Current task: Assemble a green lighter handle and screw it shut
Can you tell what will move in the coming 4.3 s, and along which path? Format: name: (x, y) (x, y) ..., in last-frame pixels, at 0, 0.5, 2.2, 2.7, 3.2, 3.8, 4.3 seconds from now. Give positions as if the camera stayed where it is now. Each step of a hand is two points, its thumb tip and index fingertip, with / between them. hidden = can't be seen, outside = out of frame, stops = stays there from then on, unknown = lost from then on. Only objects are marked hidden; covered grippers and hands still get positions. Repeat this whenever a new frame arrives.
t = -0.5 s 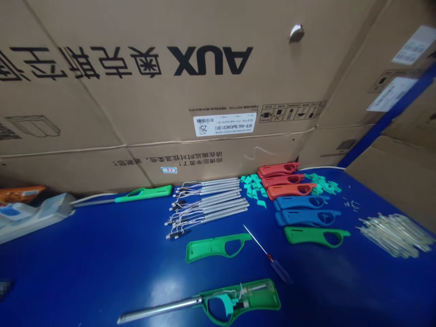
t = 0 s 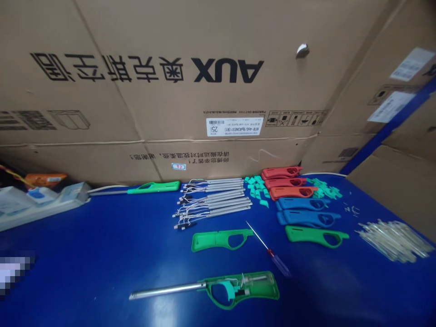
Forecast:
green handle cover half: (221, 240) (221, 240) (238, 234) (240, 234) (253, 235) (234, 268) (230, 266)
green lighter body with metal tube: (240, 288) (240, 288) (240, 288) (243, 290) (239, 292) (238, 309) (235, 307)
white cable: hidden (146, 326) hidden (97, 317) stops

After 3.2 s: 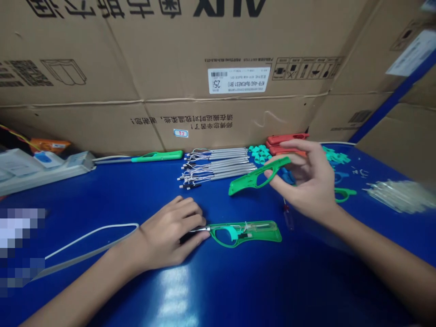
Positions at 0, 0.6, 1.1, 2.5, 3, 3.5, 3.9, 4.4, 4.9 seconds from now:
green handle cover half: (258, 176) (239, 208) (234, 212) (239, 222) (243, 231) (242, 231) (236, 225) (232, 219) (232, 219)
green lighter body with metal tube: (244, 233) (243, 232) (240, 230) (241, 235) (243, 234) (242, 234) (236, 227) (232, 222) (231, 222)
left hand: (206, 231)/(205, 231) (206, 224)/(212, 200) (198, 212)/(205, 206) (202, 218)/(211, 211) (205, 229)/(214, 226) (203, 229)/(211, 226) (200, 225)/(205, 223) (195, 219)/(200, 219) (196, 219)/(197, 223)
right hand: (268, 173)/(280, 151) (249, 208)/(236, 205) (248, 198)/(241, 198) (262, 234)/(258, 223) (267, 243)/(263, 227) (266, 245)/(263, 230) (258, 235)/(255, 224) (257, 228)/(253, 214) (254, 229)/(251, 217)

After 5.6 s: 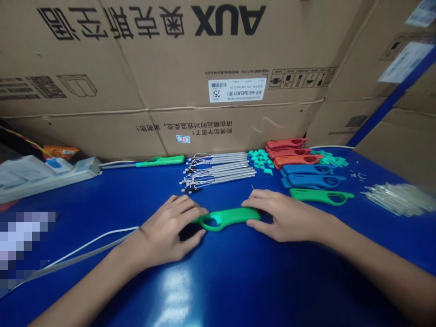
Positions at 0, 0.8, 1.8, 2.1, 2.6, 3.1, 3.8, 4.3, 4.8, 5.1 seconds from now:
green handle cover half: (229, 217) (230, 218) (228, 215) (229, 221) (227, 219) (231, 221) (259, 247) (261, 247) (259, 245) (258, 248)
green lighter body with metal tube: (229, 221) (230, 221) (227, 220) (228, 226) (226, 224) (229, 226) (258, 252) stops
small teal collar: hidden hidden hidden hidden hidden hidden hidden hidden (240, 200) (233, 214)
left hand: (201, 227)/(209, 216) (208, 226)/(212, 224) (200, 218)/(208, 215) (208, 221)/(214, 219) (204, 220)/(204, 218) (205, 222)/(206, 220) (219, 240)/(223, 233) (219, 245)/(227, 236) stops
right hand: (249, 222)/(242, 213) (249, 222)/(242, 216) (246, 219)/(242, 212) (239, 226)/(235, 220) (242, 224)/(240, 221) (241, 227)/(238, 223) (265, 172)/(266, 174) (270, 174)/(268, 175) (249, 200)/(240, 201) (243, 217)/(231, 221)

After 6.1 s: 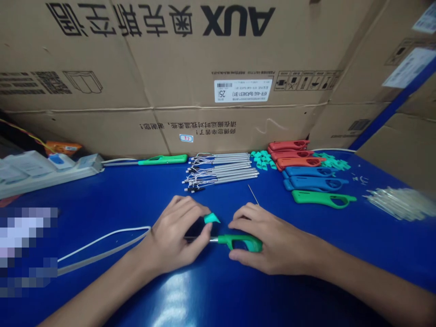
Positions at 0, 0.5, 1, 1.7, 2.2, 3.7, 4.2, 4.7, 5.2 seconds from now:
green handle cover half: (253, 243) (256, 243) (272, 214) (272, 212) (268, 233) (269, 260) (252, 227) (244, 229) (231, 225)
green lighter body with metal tube: (251, 246) (250, 243) (265, 212) (266, 210) (263, 233) (265, 262) (250, 231) (239, 230) (228, 225)
small teal collar: (211, 219) (206, 212) (188, 188) (193, 198) (213, 224) hidden hidden hidden hidden
left hand: (209, 224)/(213, 221) (203, 218)/(207, 214) (184, 194)/(190, 185) (191, 201)/(198, 196) (209, 224)/(220, 223) (223, 239)/(231, 242) (216, 229)/(218, 222) (211, 223)/(213, 219) (216, 231)/(217, 213)
right hand: (232, 255)/(229, 236) (235, 249)/(235, 248) (253, 212)/(259, 221) (252, 208)/(259, 218) (244, 228)/(256, 241) (226, 248)/(235, 251) unknown

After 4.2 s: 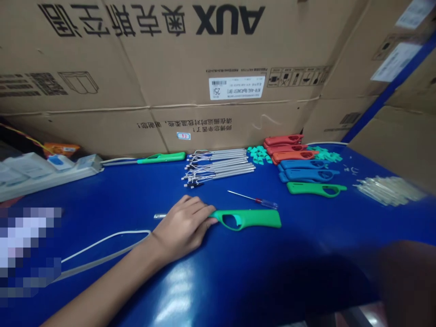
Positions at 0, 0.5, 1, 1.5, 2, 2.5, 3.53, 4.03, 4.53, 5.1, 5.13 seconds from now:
green handle cover half: (248, 219) (241, 221) (228, 218) (226, 212) (227, 215) (222, 213) (215, 220) hidden hidden hidden hidden
green lighter body with metal tube: (247, 223) (236, 223) (226, 218) (225, 210) (225, 213) (219, 210) (213, 216) (212, 219) (208, 219) stops
left hand: (215, 222)/(216, 217) (210, 218)/(212, 214) (215, 224)/(216, 208) (203, 212)/(209, 204) (213, 220)/(219, 213) (210, 218)/(215, 208) (214, 226)/(217, 202) (213, 226)/(215, 214) (214, 226)/(215, 214) (212, 230)/(215, 215) (213, 229)/(215, 215)

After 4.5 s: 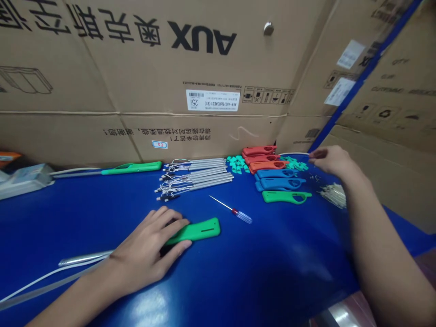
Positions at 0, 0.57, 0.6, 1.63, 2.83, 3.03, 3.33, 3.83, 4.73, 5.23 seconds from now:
green lighter body with metal tube: (183, 233) (182, 234) (182, 234) (183, 233) (184, 242) (182, 242) stops
left hand: (188, 241)/(191, 227) (187, 245)/(191, 228) (187, 245)/(191, 228) (188, 243)/(197, 220) (188, 249)/(194, 235) stops
right hand: (312, 158)/(309, 158) (305, 171)/(309, 173) (304, 171)/(309, 173) unknown

